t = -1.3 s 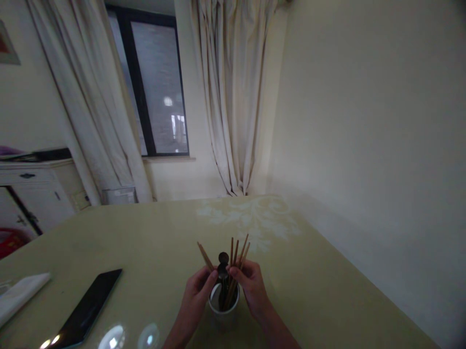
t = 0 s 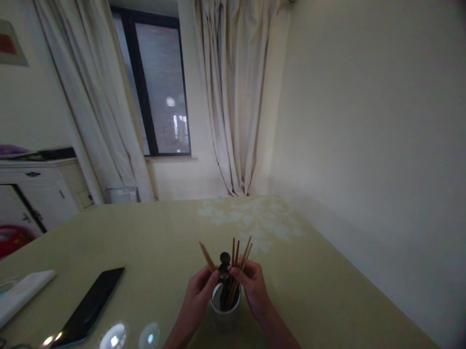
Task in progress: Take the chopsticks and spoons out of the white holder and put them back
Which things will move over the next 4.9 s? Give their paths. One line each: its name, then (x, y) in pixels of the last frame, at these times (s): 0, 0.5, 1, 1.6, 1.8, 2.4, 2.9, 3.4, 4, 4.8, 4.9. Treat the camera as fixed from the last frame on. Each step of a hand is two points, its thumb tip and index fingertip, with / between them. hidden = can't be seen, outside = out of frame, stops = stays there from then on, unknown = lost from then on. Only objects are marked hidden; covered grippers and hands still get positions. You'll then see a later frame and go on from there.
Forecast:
bundle of wooden chopsticks: (237, 269) (237, 268) (242, 268) (276, 252) (261, 250) (231, 261) (210, 271) (206, 275) (180, 272) (176, 277) (181, 277)
pair of wooden chopsticks: (210, 263) (210, 262) (210, 266) (157, 262) (156, 244) (186, 281) hidden hidden hidden hidden hidden
left hand: (220, 272)/(226, 270) (221, 272)/(226, 270) (219, 273)/(221, 266) (160, 261)/(168, 260) (163, 241)/(170, 239) (217, 275)/(223, 266) (213, 277)/(221, 267) (216, 278)/(225, 269) (191, 267)/(197, 263) (202, 267)/(194, 251) (200, 267)/(202, 253)
right hand: (231, 268)/(229, 269) (230, 269)/(228, 270) (234, 270)/(233, 272) (280, 245)/(277, 243) (265, 245)/(262, 245) (230, 257)/(228, 258) (246, 249)/(239, 239) (248, 250)/(239, 239) (254, 248)/(240, 242) (247, 260)/(224, 257) (242, 263)/(223, 259)

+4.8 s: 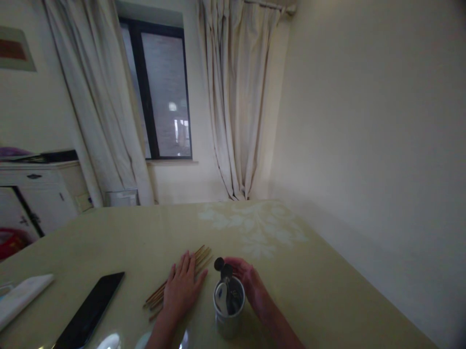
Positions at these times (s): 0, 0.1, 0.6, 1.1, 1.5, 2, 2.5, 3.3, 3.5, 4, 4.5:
bundle of wooden chopsticks: (178, 282) (183, 282) (185, 283) (189, 281) (189, 281) (189, 281) (189, 281) (201, 277) stops
long round-bowled metal spoon: (227, 277) (227, 277) (227, 278) (223, 274) (231, 272) (247, 244) (242, 243) (230, 251) (226, 253) (203, 254) (204, 260)
oval metal spoon: (221, 271) (221, 271) (221, 271) (221, 271) (221, 271) (221, 271) (221, 271) (221, 271) (221, 271) (221, 271) (221, 283)
left hand: (203, 273)/(195, 256) (202, 272)/(203, 258) (203, 276)/(210, 262) (203, 276)/(211, 266) (204, 275)/(213, 266) (205, 273)/(211, 263) (177, 269)/(179, 262) (192, 270)/(197, 267) (201, 270)/(208, 261) (185, 262)/(191, 261) (183, 267)/(190, 267)
right hand: (250, 264)/(226, 261) (246, 268)/(225, 263) (239, 273)/(226, 265) (237, 278)/(222, 271) (249, 268)/(232, 262) (277, 250)/(265, 239) (261, 252)/(255, 243) (252, 257)/(245, 248) (249, 258)/(240, 249) (255, 260)/(235, 254) (249, 278)/(222, 284)

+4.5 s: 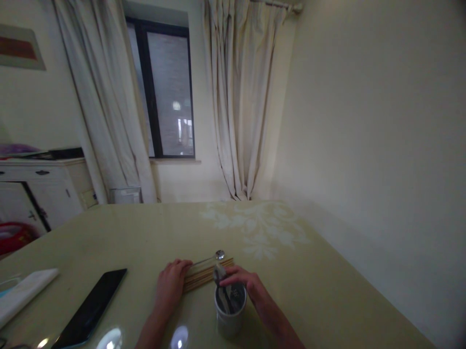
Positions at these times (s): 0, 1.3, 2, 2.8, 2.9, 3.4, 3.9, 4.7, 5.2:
oval metal spoon: (223, 285) (229, 258) (199, 252) (201, 258) (202, 258) (201, 261) (199, 261) (203, 254) (210, 258)
white ceramic spoon: (226, 298) (226, 298) (226, 298) (226, 298) (226, 298) (229, 294) (230, 295) (229, 297) (237, 286)
left hand: (184, 266)/(191, 266) (223, 270)/(224, 265) (181, 267)/(192, 262) (181, 270)/(191, 263) (183, 270)/(192, 265) (182, 266)/(189, 267) (185, 263)/(186, 268) (187, 264)/(193, 264) (197, 266)/(200, 268)
right hand: (251, 280)/(223, 284) (262, 252)/(240, 253) (237, 272)/(230, 271) (230, 280)/(231, 275) (230, 282)/(231, 276) (228, 283)/(230, 277) (228, 285)/(230, 277) (230, 286)/(231, 279) (244, 265)/(245, 266)

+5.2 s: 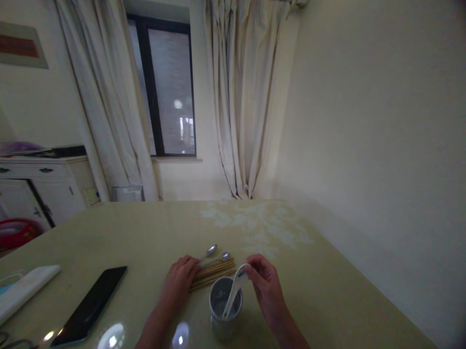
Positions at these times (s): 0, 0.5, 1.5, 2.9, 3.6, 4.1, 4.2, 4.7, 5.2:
white utensil holder: (226, 309) (226, 309) (226, 309) (227, 285) (215, 257) (222, 277) (229, 286) (231, 300) (230, 311)
white ceramic spoon: (236, 287) (231, 262) (195, 259) (185, 287) stops
left hand: (197, 265)/(200, 266) (198, 263)/(205, 252) (183, 263)/(191, 262) (209, 278)/(211, 263) (200, 260)/(200, 247) (204, 273)/(205, 255) (205, 279)/(207, 260) (204, 284)/(205, 283) (205, 283)/(209, 283)
right hand: (244, 265)/(246, 266) (241, 261)/(246, 262) (241, 260)/(237, 265) (223, 292)/(228, 268) (207, 264)/(219, 243) (219, 303)/(220, 262) (228, 314)/(225, 267) (228, 344)/(227, 279) (255, 286)/(234, 266)

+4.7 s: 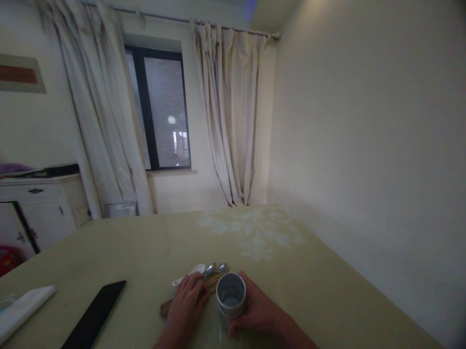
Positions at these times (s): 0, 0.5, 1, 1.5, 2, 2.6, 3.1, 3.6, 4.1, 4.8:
wooden chopstick: hidden hidden (226, 245) (238, 264) (225, 275) (225, 275) (225, 275) (234, 277) (232, 277) (228, 279)
wooden chopstick: hidden hidden hidden hidden (189, 305) (228, 258) (233, 274) (238, 276) (235, 277) (233, 280)
wooden chopstick: hidden hidden hidden hidden hidden hidden hidden hidden (202, 266) (231, 277)
wooden chopstick: hidden hidden hidden hidden hidden hidden hidden hidden (200, 268) (200, 246)
left hand: (204, 293)/(205, 292) (205, 292)/(209, 293) (220, 254)/(218, 257) (213, 284)/(212, 286) (208, 276)/(206, 279) (216, 247)/(215, 259) (203, 289)/(205, 290) (202, 293)/(204, 294) (209, 260)/(210, 263) (203, 242)/(203, 240)
right hand: (230, 345)/(226, 283) (251, 283)/(233, 269) (231, 235)/(227, 241) (238, 243)/(241, 253) (230, 248)/(238, 263) (242, 229)/(240, 238) (230, 248)/(232, 261) (235, 249)/(239, 265) (231, 240)/(234, 249) (230, 252)/(232, 258)

